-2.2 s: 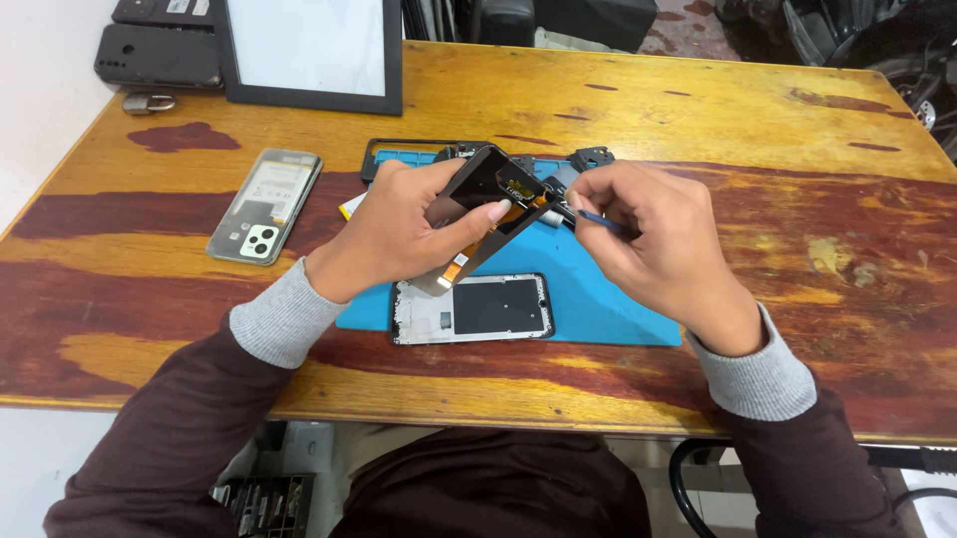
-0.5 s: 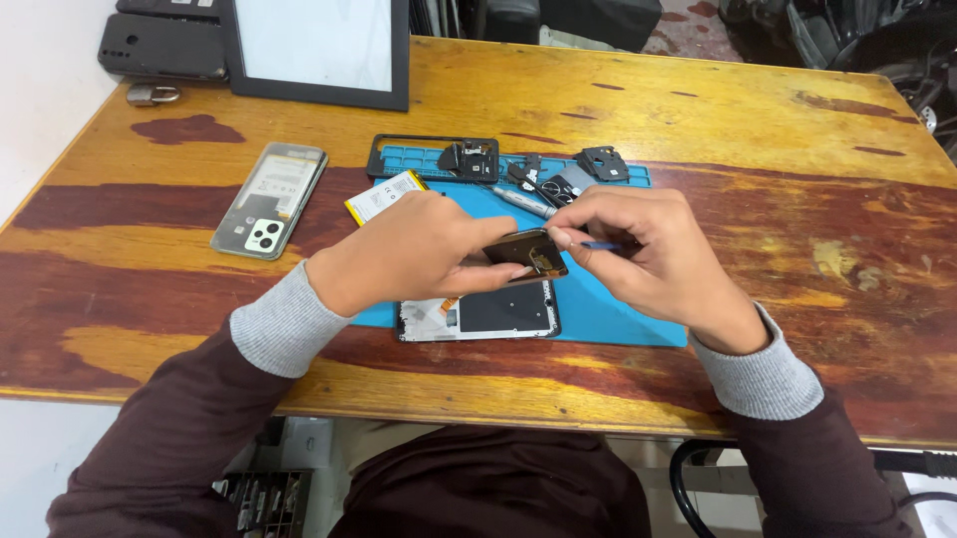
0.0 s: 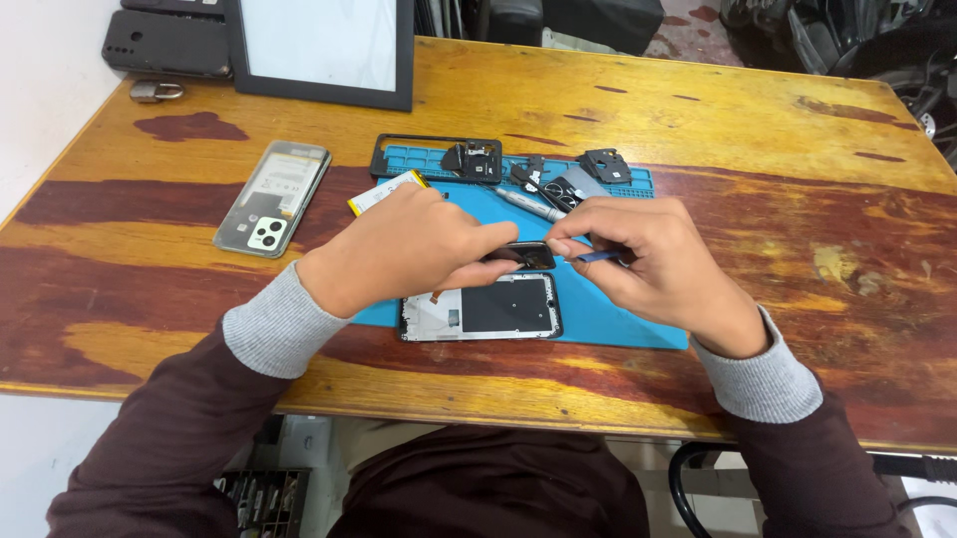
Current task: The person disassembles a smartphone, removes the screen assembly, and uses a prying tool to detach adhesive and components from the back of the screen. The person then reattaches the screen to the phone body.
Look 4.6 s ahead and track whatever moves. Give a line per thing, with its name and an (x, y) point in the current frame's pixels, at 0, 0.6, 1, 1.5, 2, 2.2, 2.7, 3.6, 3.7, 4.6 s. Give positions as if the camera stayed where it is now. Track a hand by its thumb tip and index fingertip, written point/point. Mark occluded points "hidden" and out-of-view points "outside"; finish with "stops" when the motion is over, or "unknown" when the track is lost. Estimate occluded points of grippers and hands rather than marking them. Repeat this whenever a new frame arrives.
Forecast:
phone screen assembly with orange flex cable: (470, 259) (462, 251) (464, 251) (475, 252) (474, 241) (470, 240) (477, 242) (469, 238) (467, 236) (461, 235)
blue-handled prying tool: (594, 257) (564, 277) (581, 271) (612, 266) (615, 273) (620, 271) (627, 256) (599, 275) (596, 271) (574, 269)
left hand: (513, 272)/(489, 243) (503, 268)/(479, 235) (505, 268)/(482, 233) (514, 272)/(474, 235) (513, 258)/(464, 230) (498, 257)/(474, 228) (516, 260)/(463, 233) (489, 274)/(445, 234) (490, 272)/(444, 233) (482, 268)/(439, 236)
right hand: (569, 256)/(557, 239) (553, 267)/(549, 235) (551, 243)/(555, 227) (566, 235)/(568, 231) (565, 238)/(565, 233) (570, 239)/(570, 236) (563, 226)/(553, 217) (557, 275)/(547, 264) (556, 274)/(546, 260) (543, 272)/(534, 254)

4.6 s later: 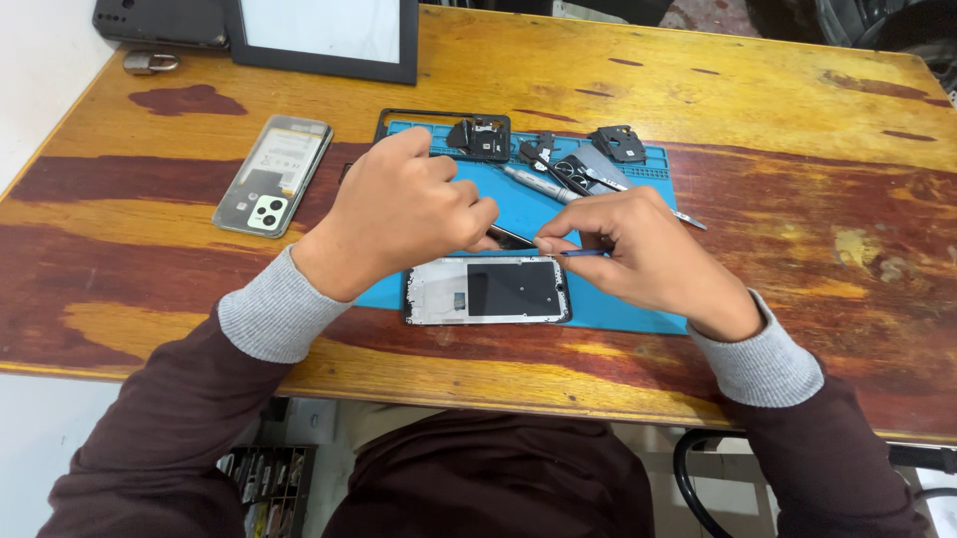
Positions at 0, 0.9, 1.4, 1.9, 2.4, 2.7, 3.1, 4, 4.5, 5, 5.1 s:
phone screen assembly with orange flex cable: (470, 218) (507, 85) (451, 142) (428, 141) (423, 145) (421, 149) (412, 151) (413, 153) (428, 157) stops
blue-handled prying tool: (586, 254) (669, 176) (613, 181) (580, 205) (588, 212) (596, 214) (603, 214) (613, 216) (623, 221) (626, 232) (625, 233)
left hand: (491, 253)/(447, 219) (466, 127)/(373, 25) (524, 177)/(528, 154) (516, 172)/(509, 135) (514, 177)/(504, 140) (516, 185)/(525, 168) (513, 188)/(521, 167) (531, 215)/(545, 209) (525, 216)/(534, 205) stops
right hand: (554, 258)/(545, 239) (600, 164)/(587, 163) (637, 152)/(614, 156) (575, 203)/(550, 186) (569, 212)/(549, 186) (571, 206)/(558, 185) (575, 207)/(557, 185) (583, 202)/(578, 192) (584, 218)/(582, 214) stops

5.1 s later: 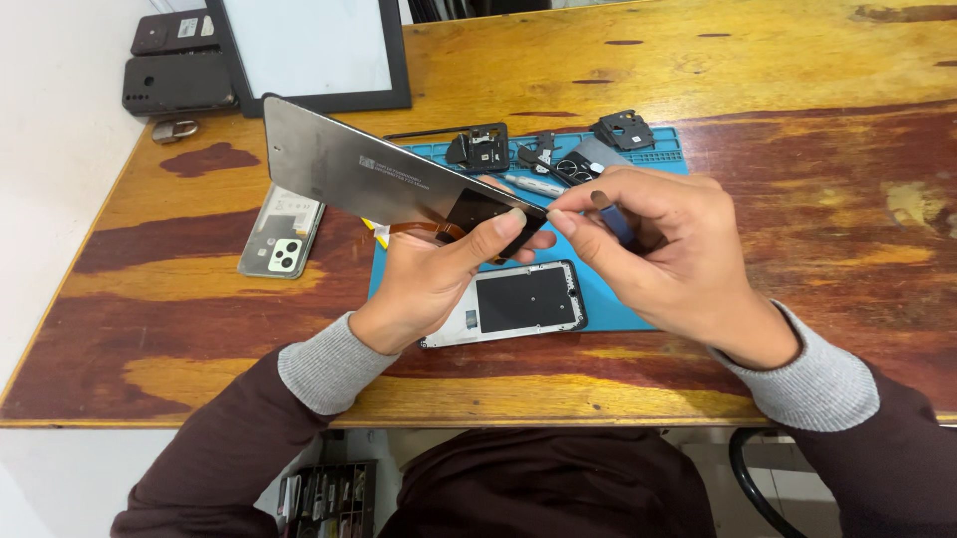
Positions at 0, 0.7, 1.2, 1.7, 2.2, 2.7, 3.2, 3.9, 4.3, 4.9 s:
phone screen assembly with orange flex cable: (399, 181) (407, 181) (410, 166) (406, 162) (409, 165) (418, 154) (408, 156) (427, 161) (422, 156) (417, 155)
blue-handled prying tool: (618, 224) (602, 235) (602, 234) (628, 213) (614, 229) (584, 245) (638, 204) (636, 209) (640, 205) (615, 227)
right hand: (570, 220)/(562, 213) (567, 214)/(568, 199) (566, 213)/(570, 201) (582, 193)/(575, 186) (570, 216)/(563, 208) (569, 234)/(569, 209) (589, 195)/(575, 191) (581, 198)/(566, 187) (570, 217)/(583, 212) (563, 232)/(555, 223)

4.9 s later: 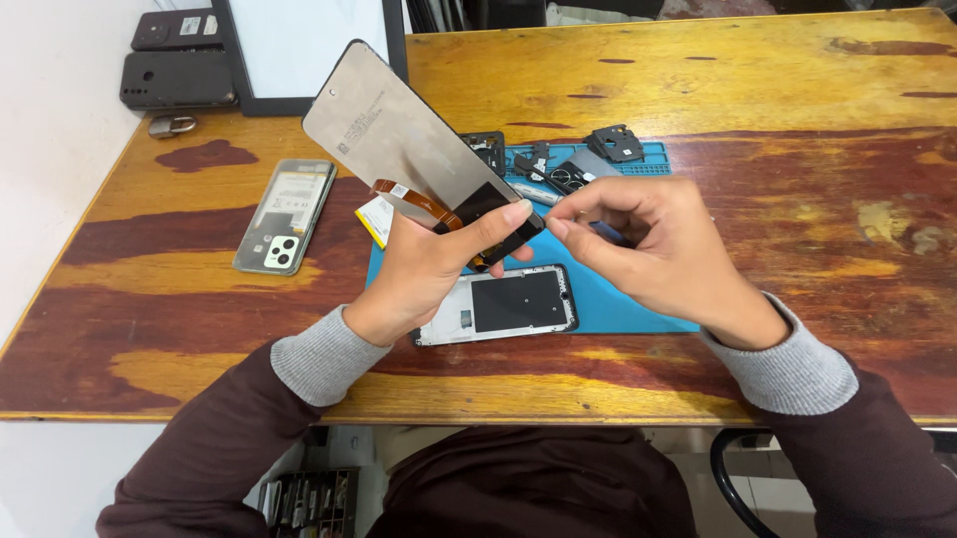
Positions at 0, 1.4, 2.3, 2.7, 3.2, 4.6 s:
phone screen assembly with orange flex cable: (422, 155) (424, 155) (426, 154) (442, 162) (449, 163) (475, 175)
blue-handled prying tool: (609, 230) (572, 256) (617, 220) (617, 220) (591, 225) (591, 224)
left hand: (517, 213)/(512, 205) (524, 213)/(522, 206) (525, 220)/(522, 208) (508, 207)/(512, 203) (488, 194)/(502, 187) (513, 212)/(517, 200)
right hand: (559, 234)/(552, 226) (556, 254)/(560, 226) (575, 218)/(567, 214) (569, 211)/(556, 186) (567, 216)/(541, 213) (558, 218)/(549, 209)

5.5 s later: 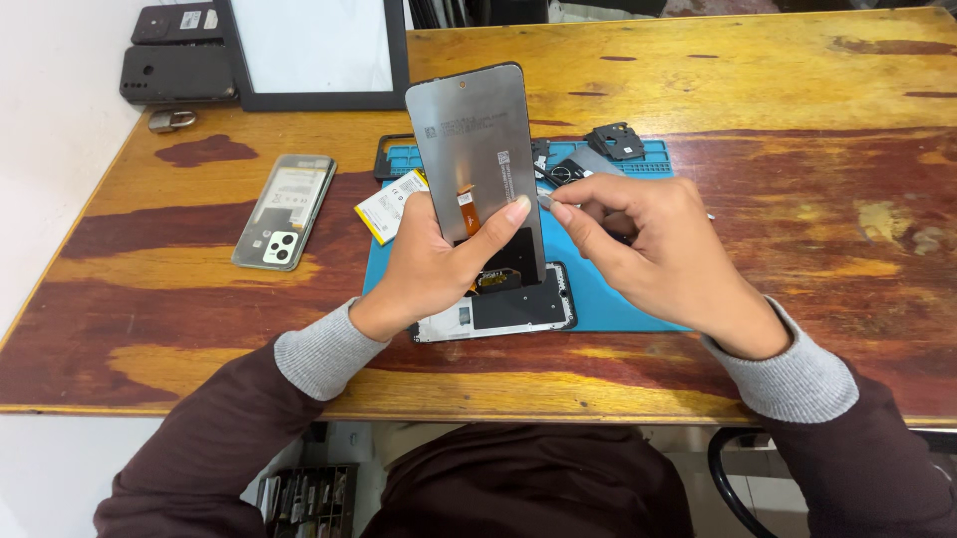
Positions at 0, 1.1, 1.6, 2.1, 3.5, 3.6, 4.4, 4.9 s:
phone screen assembly with orange flex cable: (480, 178) (511, 216) (488, 189) (497, 194) (479, 178) (474, 175) (465, 174) (467, 182)
blue-handled prying tool: (592, 224) (628, 200) (598, 206) (593, 216) (599, 210) (599, 206) (579, 224) (581, 220)
left hand: (519, 213)/(522, 207) (550, 254)/(541, 252) (530, 227)/(533, 213) (535, 232)/(536, 222) (523, 217)/(524, 202) (518, 212)/(522, 202) (512, 209)/(513, 198) (517, 217)/(515, 211)
right hand: (562, 217)/(554, 212) (575, 179)/(564, 186) (566, 215)/(561, 217) (565, 216)/(571, 220) (564, 221)/(559, 212) (563, 215)/(557, 213) (545, 239)/(546, 239) (546, 229)/(547, 235)

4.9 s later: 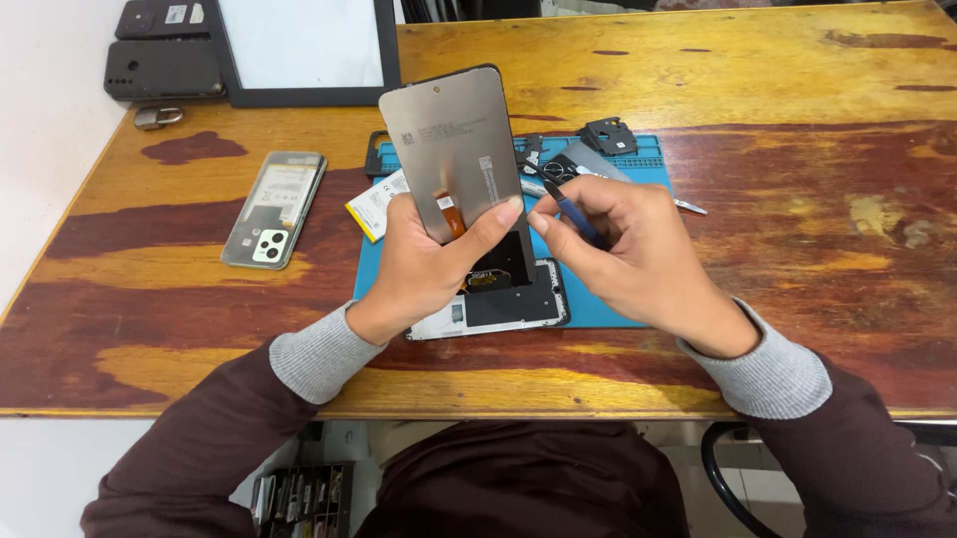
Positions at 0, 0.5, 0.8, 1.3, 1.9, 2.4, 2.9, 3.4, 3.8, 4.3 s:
phone screen assembly with orange flex cable: (459, 178) (464, 183) (471, 187) (478, 191) (464, 182) (456, 186) (457, 188) (460, 197) (472, 200) (477, 204)
left hand: (509, 213)/(508, 207) (514, 218)/(508, 219) (517, 224)/(516, 221) (518, 225)/(519, 207) (511, 217)/(509, 207) (510, 222)/(504, 226) (509, 231)/(499, 227) (512, 240)/(506, 235) (519, 241)/(516, 236) (519, 245)/(520, 227)
right hand: (539, 225)/(540, 231) (541, 223)/(542, 228) (542, 229)/(543, 224) (551, 223)/(544, 219) (544, 222)/(543, 223) (538, 223)/(546, 244) (539, 228)/(538, 250) (539, 227)/(544, 264) (544, 215)/(542, 259) (546, 213)/(536, 213)

